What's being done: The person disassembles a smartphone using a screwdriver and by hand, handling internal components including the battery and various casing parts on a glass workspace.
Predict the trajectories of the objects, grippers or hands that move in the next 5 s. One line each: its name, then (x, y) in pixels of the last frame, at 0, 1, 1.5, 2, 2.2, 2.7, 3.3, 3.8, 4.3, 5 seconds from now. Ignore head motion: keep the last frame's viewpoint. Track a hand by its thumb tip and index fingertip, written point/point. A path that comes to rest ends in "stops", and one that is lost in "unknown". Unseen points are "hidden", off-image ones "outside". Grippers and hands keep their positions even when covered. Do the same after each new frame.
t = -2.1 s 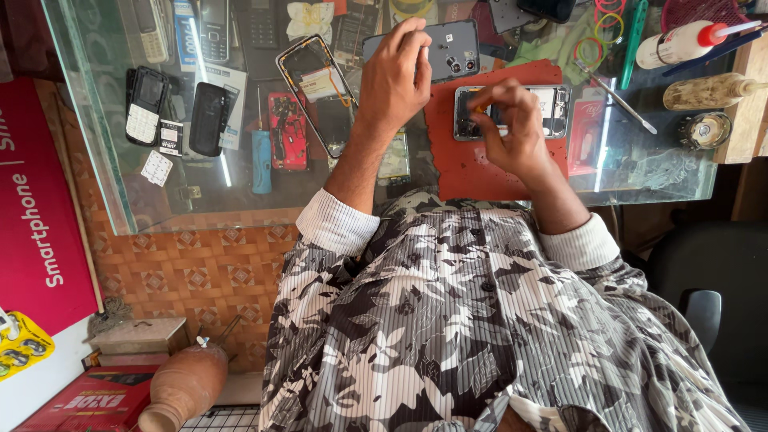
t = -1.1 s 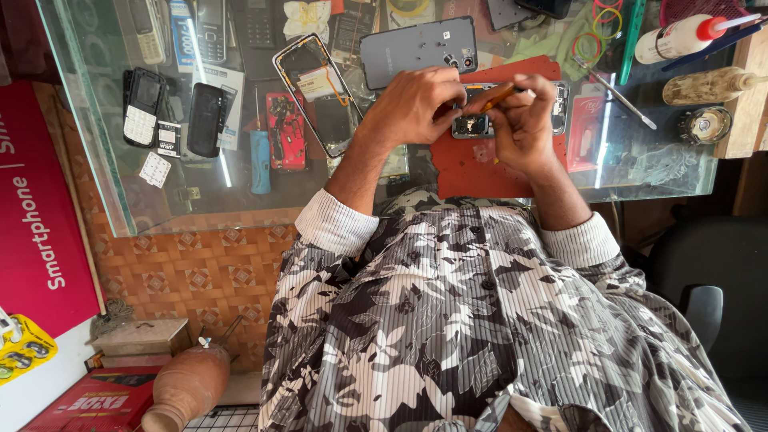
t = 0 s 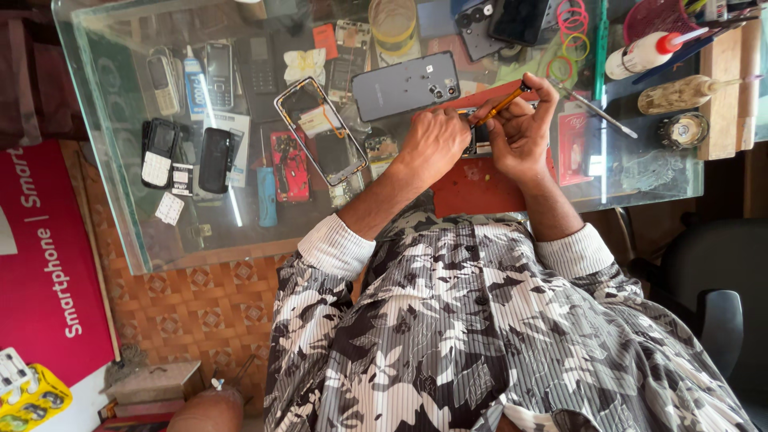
orange precision screwdriver: (504, 103) (475, 121) (454, 141) (464, 132) (464, 135) (459, 133) (454, 140) (455, 143) (456, 138) (457, 132)
left hand: (446, 134)/(440, 134) (410, 87)/(415, 78) (422, 96)/(431, 83) (421, 95)/(428, 82) (420, 95)/(428, 84) (421, 97)/(426, 88) (421, 101)/(425, 93) (419, 101)/(422, 94) (418, 99)/(422, 93) (459, 145)/(466, 127)
right hand: (489, 118)/(527, 77) (467, 134)/(498, 105) (451, 147)/(462, 139) (454, 140)/(467, 121) (455, 138)/(472, 120) (461, 141)/(470, 127) (454, 148)/(464, 136) (446, 148)/(453, 133) (438, 153)/(457, 120) (471, 159)/(455, 118)

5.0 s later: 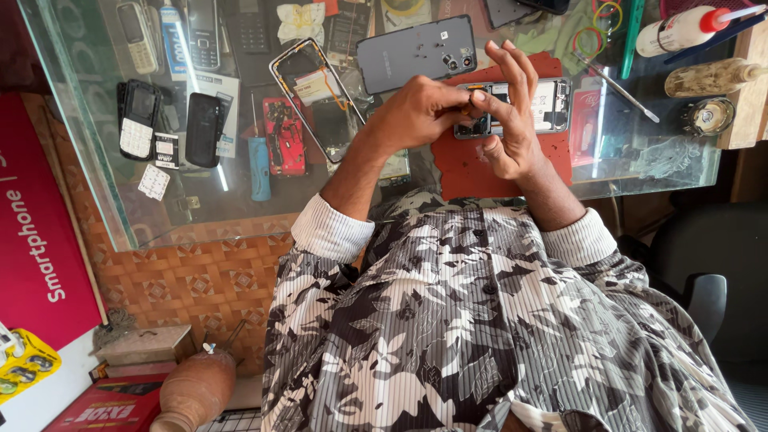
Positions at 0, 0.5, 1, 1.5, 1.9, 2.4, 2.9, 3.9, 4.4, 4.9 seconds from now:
orange precision screwdriver: (472, 108) (471, 106) (469, 105) (474, 107) (475, 108) (475, 110) (483, 101) (517, 85) (493, 98) (476, 121)
left hand: (471, 122)/(481, 102) (469, 117)/(480, 98) (475, 129)/(475, 96) (471, 124)/(479, 102) (473, 123)/(474, 106) (467, 139)/(446, 104) (443, 116)/(437, 109) (437, 92)/(429, 83) (409, 69)/(413, 46) (446, 148)/(444, 83)
right hand: (486, 140)/(472, 92) (490, 135)/(477, 91) (486, 136)/(476, 92) (488, 131)/(482, 89) (485, 133)/(481, 91) (462, 123)/(488, 94) (473, 111)/(504, 83) (498, 96)/(548, 61) (482, 110)/(523, 78) (469, 131)/(492, 109)

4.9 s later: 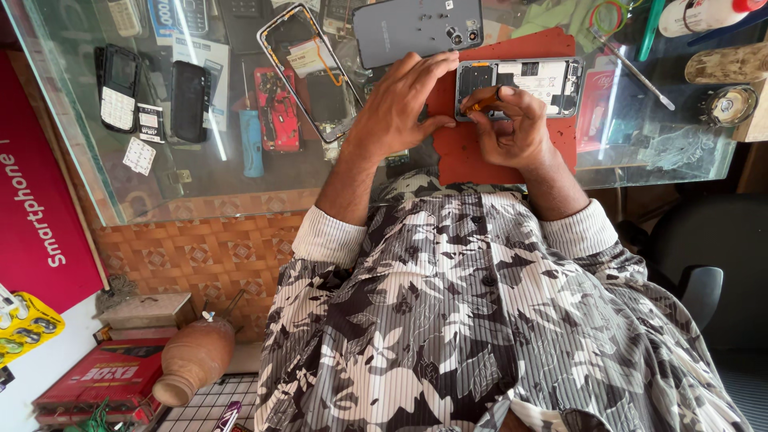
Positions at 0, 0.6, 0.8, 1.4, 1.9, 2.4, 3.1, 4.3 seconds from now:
orange precision screwdriver: (485, 102) (465, 118) (480, 118) (494, 112) (481, 119) (492, 108) (581, 80) (488, 118)
left hand: (451, 130)/(453, 59) (463, 115)/(468, 40) (473, 117)/(471, 39) (473, 128)/(475, 43) (466, 122)/(473, 46) (468, 126)/(473, 43) (461, 123)/(456, 113) (418, 41)/(420, 28)
right hand: (477, 113)/(504, 90) (470, 127)/(475, 114) (479, 123)/(484, 108) (490, 121)/(493, 102) (489, 130)/(487, 108) (487, 117)/(507, 88) (558, 86)/(627, 58) (474, 125)/(477, 121)

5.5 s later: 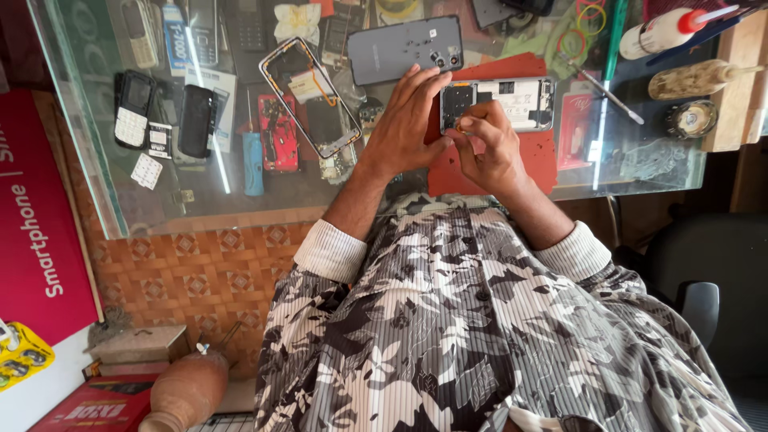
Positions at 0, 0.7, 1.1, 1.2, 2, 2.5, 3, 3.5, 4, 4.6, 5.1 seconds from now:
orange precision screwdriver: (462, 124) (450, 135) (456, 131) (457, 130) (468, 122) (473, 126) (548, 105) (586, 109) (571, 125) (551, 133) (545, 131)
left hand: (456, 140)/(445, 73) (444, 135)/(444, 85) (434, 132)/(438, 90) (435, 132)/(437, 89) (449, 134)/(449, 99) (446, 139)/(439, 102) (448, 132)/(446, 130) (439, 133)/(432, 126) (403, 64)/(399, 58) (430, 69)/(428, 60) (518, 148)/(516, 109)
right hand: (453, 134)/(465, 123) (450, 140)/(445, 126) (452, 144)/(444, 132) (448, 144)/(446, 128) (457, 135)/(469, 109) (473, 131)/(491, 108) (528, 112)/(581, 82) (569, 115)/(626, 93) (553, 133)/(599, 116) (541, 137)/(568, 131) (532, 135)/(559, 125)

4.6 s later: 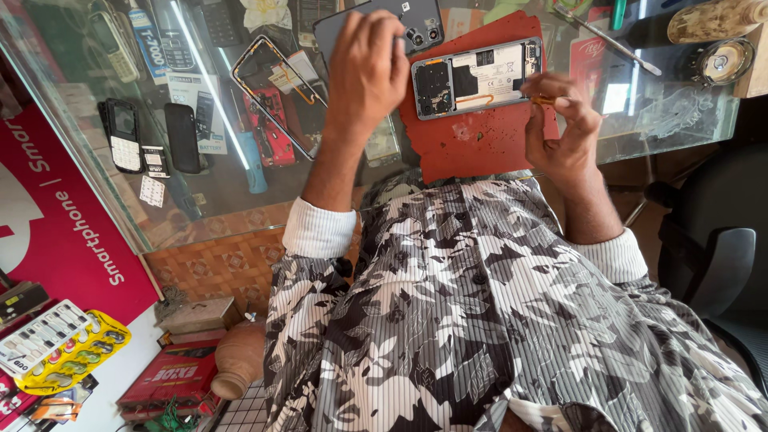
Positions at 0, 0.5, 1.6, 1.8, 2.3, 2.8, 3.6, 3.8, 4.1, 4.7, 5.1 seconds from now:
orange precision screwdriver: (546, 101) (537, 100) (564, 86) (559, 87) (552, 88) (526, 126) (492, 153) (484, 162) (485, 164) (591, 119) (589, 87)
left hand: (401, 41)/(396, 32) (515, 115)/(509, 70) (523, 108)/(514, 72) (519, 108)/(513, 71) (519, 105)/(512, 68) (513, 103)/(507, 61) (509, 83)/(509, 75) (518, 87)/(520, 82) (533, 96)/(520, 88) (474, 43)/(477, 28) (395, 28)/(394, 2)
right hand: (536, 103)/(562, 100) (525, 104)/(548, 97) (544, 91)/(582, 74) (547, 97)/(583, 76) (543, 91)/(577, 75) (525, 115)/(526, 89) (513, 135)/(504, 129) (503, 154)/(486, 144) (508, 162)/(485, 145) (579, 118)/(597, 114) (577, 95)/(627, 78)

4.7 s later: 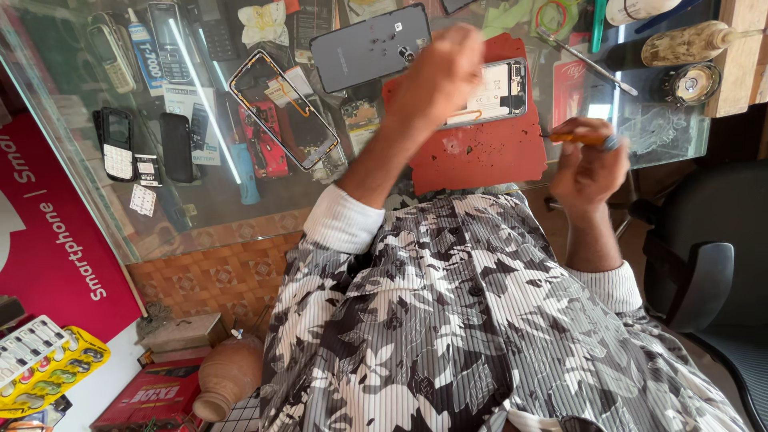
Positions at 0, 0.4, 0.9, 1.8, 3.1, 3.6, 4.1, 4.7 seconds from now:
orange precision screwdriver: (582, 139) (580, 110) (564, 108) (549, 113) (518, 152) (535, 151) (621, 154) hidden
left hand: (472, 65)/(476, 52) (399, 49)/(400, 25) (496, 127)/(485, 84) (494, 126)/(482, 85) (506, 126)/(503, 89) (522, 122)/(533, 98) (523, 108)/(530, 102) (533, 114)/(528, 107)
right hand: (571, 138)/(587, 134) (568, 117)/(614, 102) (552, 115)/(596, 106) (539, 112)/(565, 105) (522, 132)/(529, 111) (531, 143)/(525, 126) (600, 135)/(598, 132) (673, 178)/(661, 168)

